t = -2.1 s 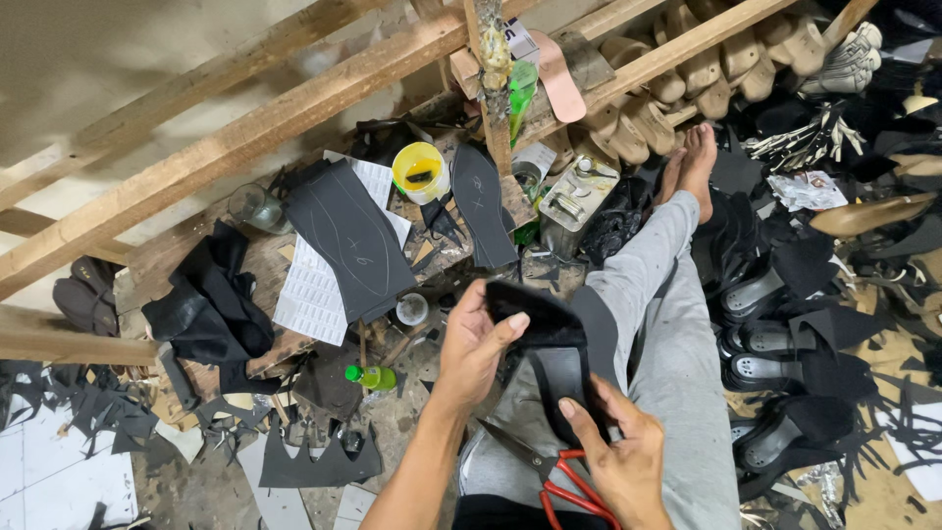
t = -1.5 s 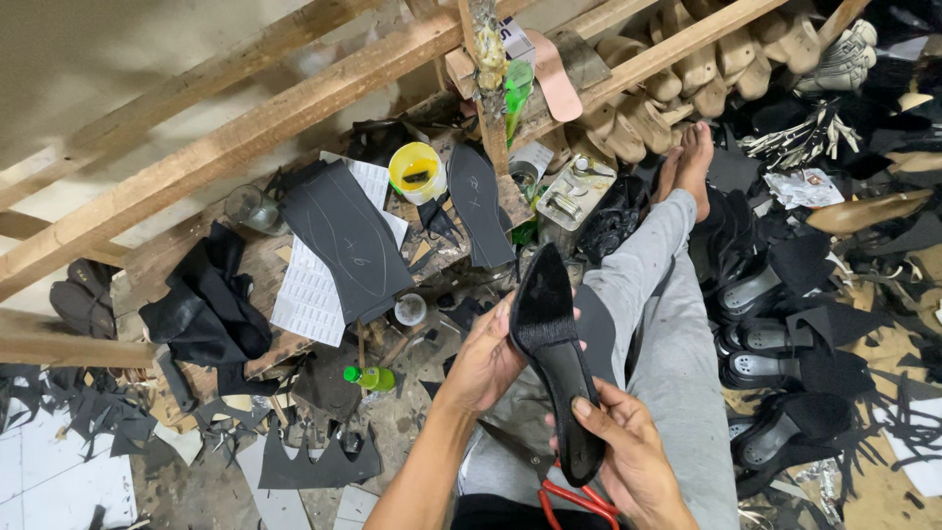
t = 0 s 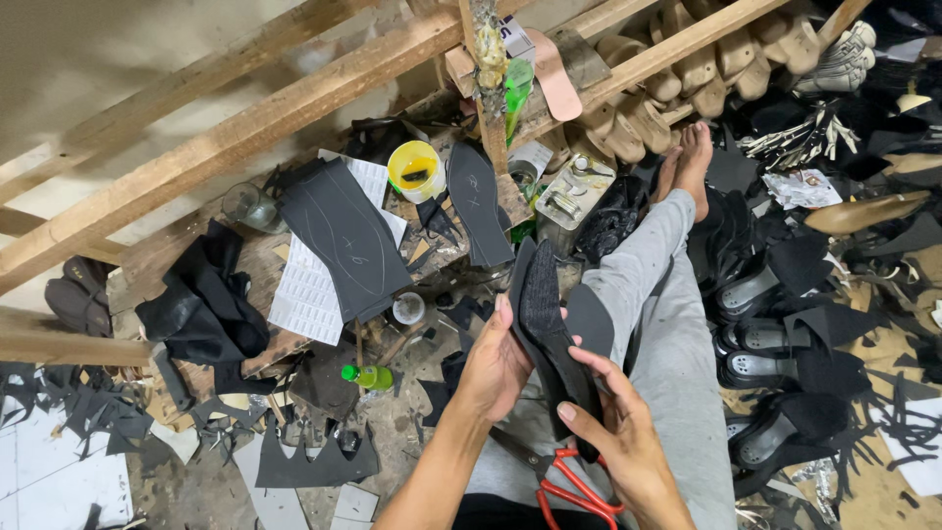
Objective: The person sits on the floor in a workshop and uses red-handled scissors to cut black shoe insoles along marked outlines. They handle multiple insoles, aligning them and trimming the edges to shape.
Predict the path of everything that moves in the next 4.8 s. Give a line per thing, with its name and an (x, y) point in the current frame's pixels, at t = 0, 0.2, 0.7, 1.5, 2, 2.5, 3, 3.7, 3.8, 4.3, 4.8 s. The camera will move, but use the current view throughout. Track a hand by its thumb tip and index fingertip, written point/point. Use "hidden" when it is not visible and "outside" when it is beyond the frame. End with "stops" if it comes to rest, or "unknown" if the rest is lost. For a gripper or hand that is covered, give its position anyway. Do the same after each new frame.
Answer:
black pointed-toe mule shoe: (556, 346) (561, 345) (580, 325) (607, 312) (607, 309) (591, 299) (549, 306) (668, 303) (643, 305) (675, 300) (671, 313)
black cut insole with scribbled mark: (523, 317) (525, 320) (522, 315) (515, 295) (511, 290) (514, 279) (524, 293) (533, 305) (538, 310) (540, 313) (504, 174)
left hand: (498, 296)/(546, 290) (500, 298)/(540, 284) (490, 287)/(524, 266) (462, 274)/(531, 261) (462, 265)/(533, 255) (477, 264)/(513, 237) (483, 266)/(544, 244) (513, 277)/(539, 281) (521, 287)/(546, 292) (511, 296)/(553, 293) (505, 176)/(484, 166)
right hand: (562, 412)/(573, 356) (568, 405)/(572, 352) (615, 367)/(581, 345) (645, 353)/(588, 339) (651, 351)/(590, 336) (625, 354)/(577, 329) (543, 393)/(569, 332) (639, 349)/(665, 311) (641, 342)/(656, 298) (632, 350)/(649, 323) (637, 358)/(654, 331)

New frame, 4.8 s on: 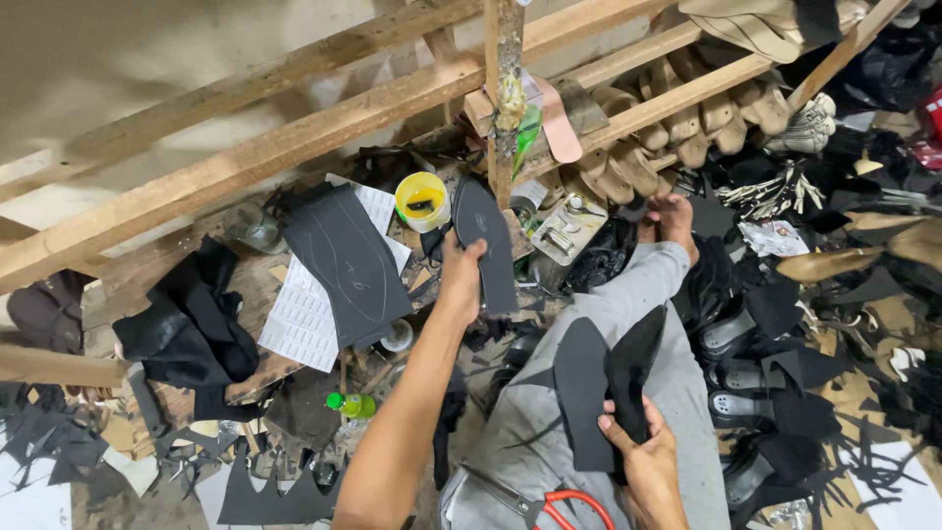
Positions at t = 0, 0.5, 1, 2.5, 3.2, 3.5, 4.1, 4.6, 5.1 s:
black pointed-toe mule shoe: (633, 375) (565, 369) (570, 354) (589, 345) (491, 290) (447, 245) (443, 233) stops
black cut insole marked 9+: (584, 392) (544, 348) (538, 339) (521, 360) (428, 342) (413, 342) (456, 323) (462, 309) (484, 331)
black cut insole with scribbled mark: hidden hidden hidden hidden hidden hidden (418, 336) (361, 290) (365, 289)
left hand: (485, 241)/(465, 228) (531, 362)/(533, 319) (553, 378)/(537, 328) (518, 364)/(522, 339) (446, 345)/(446, 319) (431, 350)/(426, 326) (432, 353)/(439, 337) (421, 307)/(420, 286) (486, 347)/(493, 331)
right hand: (602, 419)/(618, 391) (565, 412)/(594, 371) (557, 400)/(573, 361) (566, 387)/(578, 358) (522, 339)/(533, 292) (496, 298)/(515, 260) (493, 314)/(486, 308) (508, 317)/(496, 307) (523, 350)/(526, 320)

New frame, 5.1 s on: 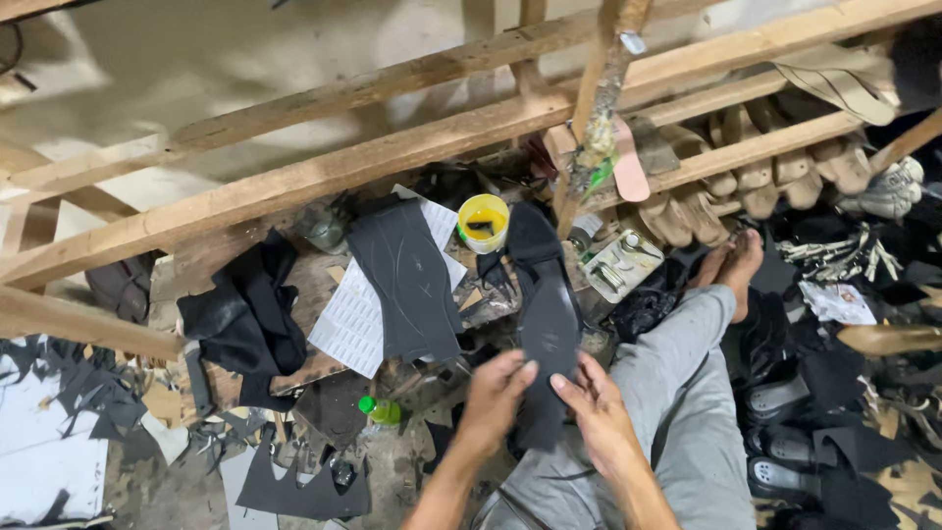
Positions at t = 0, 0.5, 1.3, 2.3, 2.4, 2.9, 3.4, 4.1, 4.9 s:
black pointed-toe mule shoe: (537, 250) (544, 248) (602, 414) hidden hidden hidden outside hidden hidden
black cut insole marked 9+: (548, 353) (637, 389) (615, 399) (578, 412) (578, 414) (573, 393) (572, 397) (567, 394) (568, 380)
left hand: (529, 367)/(537, 352) (563, 271)/(506, 238) (576, 377)/(577, 338) (581, 371)/(594, 345) (581, 371)/(596, 348) (557, 338)/(569, 305) (549, 336)/(569, 310) (542, 329)/(560, 303) (539, 318)/(542, 305)
right hand: (567, 376)/(573, 346) (650, 395)/(631, 371) (626, 425)/(626, 409) (589, 424)/(584, 421) (590, 427)/(584, 423) (567, 453)/(600, 426) (563, 451)/(598, 432) (560, 459)/(594, 445) (579, 443)/(598, 425)

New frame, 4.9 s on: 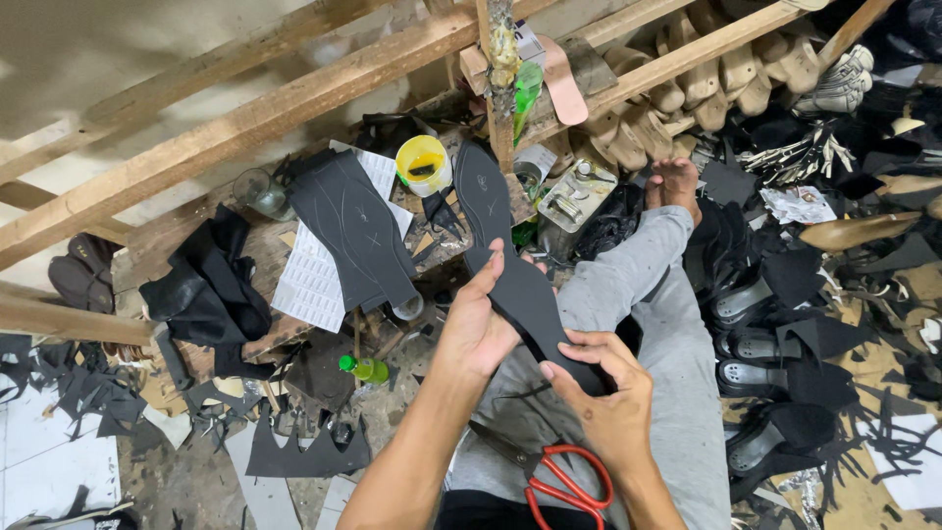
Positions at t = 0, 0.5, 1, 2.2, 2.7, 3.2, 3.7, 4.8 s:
black pointed-toe mule shoe: hidden hidden hidden hidden (569, 389) (567, 397) (582, 417) (587, 444)
black cut insole marked 9+: (530, 312) (537, 322) (534, 325) (538, 314) (571, 332) (561, 331) (543, 325) (541, 336)
left hand: (496, 258)/(498, 245) (507, 258)/(525, 236) (504, 262)/(518, 240) (531, 276)/(508, 220) (575, 313)/(567, 250) (565, 304)/(569, 261) (532, 271)/(544, 255) (524, 265)/(539, 273)
right hand: (545, 369)/(560, 350) (564, 365)/(582, 336) (561, 365)/(567, 346) (566, 372)/(577, 352) (572, 377)/(583, 337) (567, 382)/(582, 360) (565, 382)/(578, 364) (565, 383)/(573, 369)

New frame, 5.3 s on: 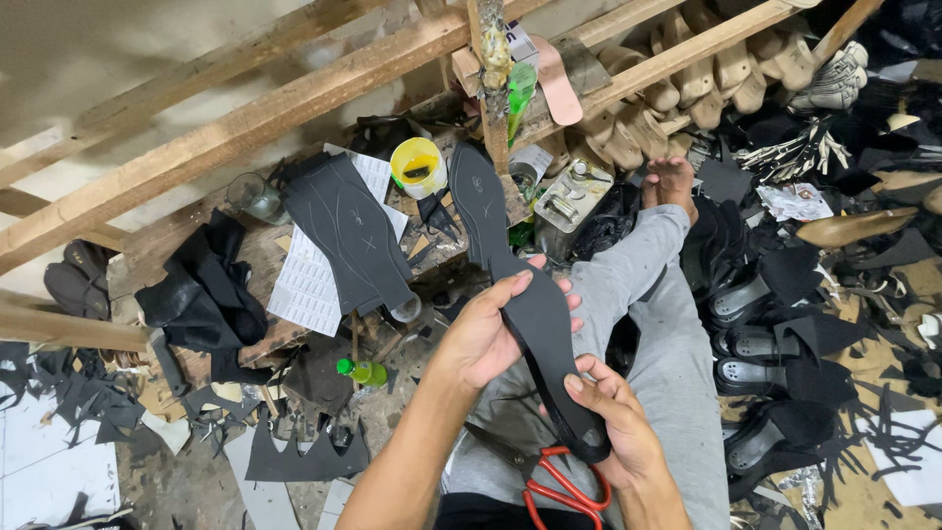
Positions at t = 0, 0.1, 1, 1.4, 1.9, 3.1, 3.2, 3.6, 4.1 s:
black pointed-toe mule shoe: (586, 439) (585, 439) (534, 340) (549, 367) (536, 363) (536, 363) (536, 363) (549, 358) (505, 311)
black cut insole marked 9+: (543, 342) (542, 342) (589, 298) (585, 295) (592, 294) (564, 325) (575, 335) (596, 321) (546, 321)
left hand: (524, 276)/(541, 260) (524, 276)/(538, 261) (484, 259)/(519, 263) (527, 296)/(513, 286) (530, 305)/(526, 289) (531, 286)/(547, 289) (538, 296)/(546, 287) (533, 313)/(533, 296) (491, 286)/(500, 266)
right hand: (569, 375)/(567, 368) (567, 376)/(565, 369) (612, 357)/(590, 341) (616, 357)/(596, 336) (614, 360)/(596, 340) (622, 363)/(577, 351) (608, 358)/(573, 349) (604, 350)/(589, 332) (556, 354)/(552, 339)

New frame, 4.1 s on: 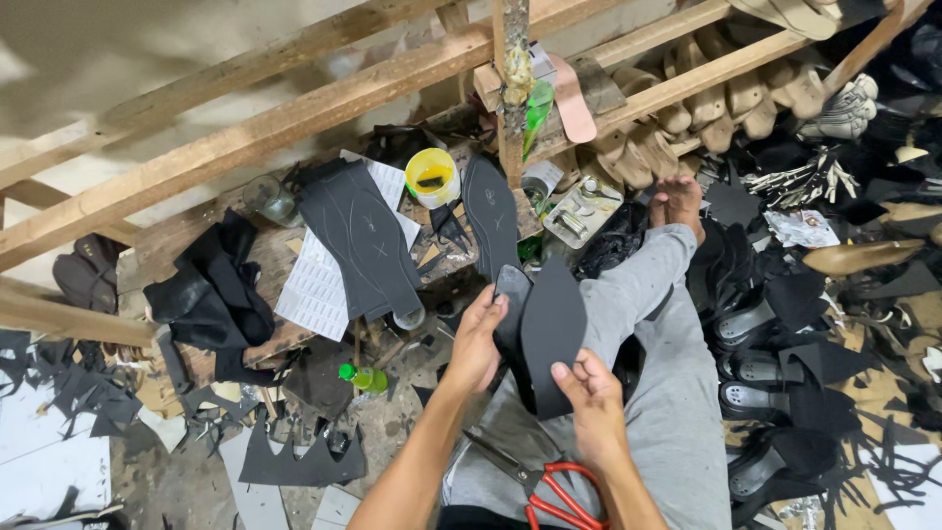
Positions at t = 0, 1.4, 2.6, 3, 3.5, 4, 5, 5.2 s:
black pointed-toe mule shoe: (512, 324) hidden hidden (512, 315) (503, 363) (504, 335) (513, 336) (520, 345)
black cut insole marked 9+: (552, 336) (538, 348) (513, 330) (500, 336) (483, 362) (483, 356) (494, 339) (502, 338)
left hand: (499, 297)/(508, 279) (536, 318)/(539, 300) (479, 288)/(499, 272) (462, 298)/(476, 281) (451, 319)/(469, 298) (471, 307)/(475, 309) (470, 317)/(483, 312) (474, 315)/(493, 313)
right hand: (561, 369)/(557, 354) (547, 379)/(540, 363) (532, 392)/(544, 366) (529, 394)/(535, 372) (545, 397)/(564, 387) (574, 374)/(560, 348) (510, 366)/(524, 338) (521, 363)/(536, 339)

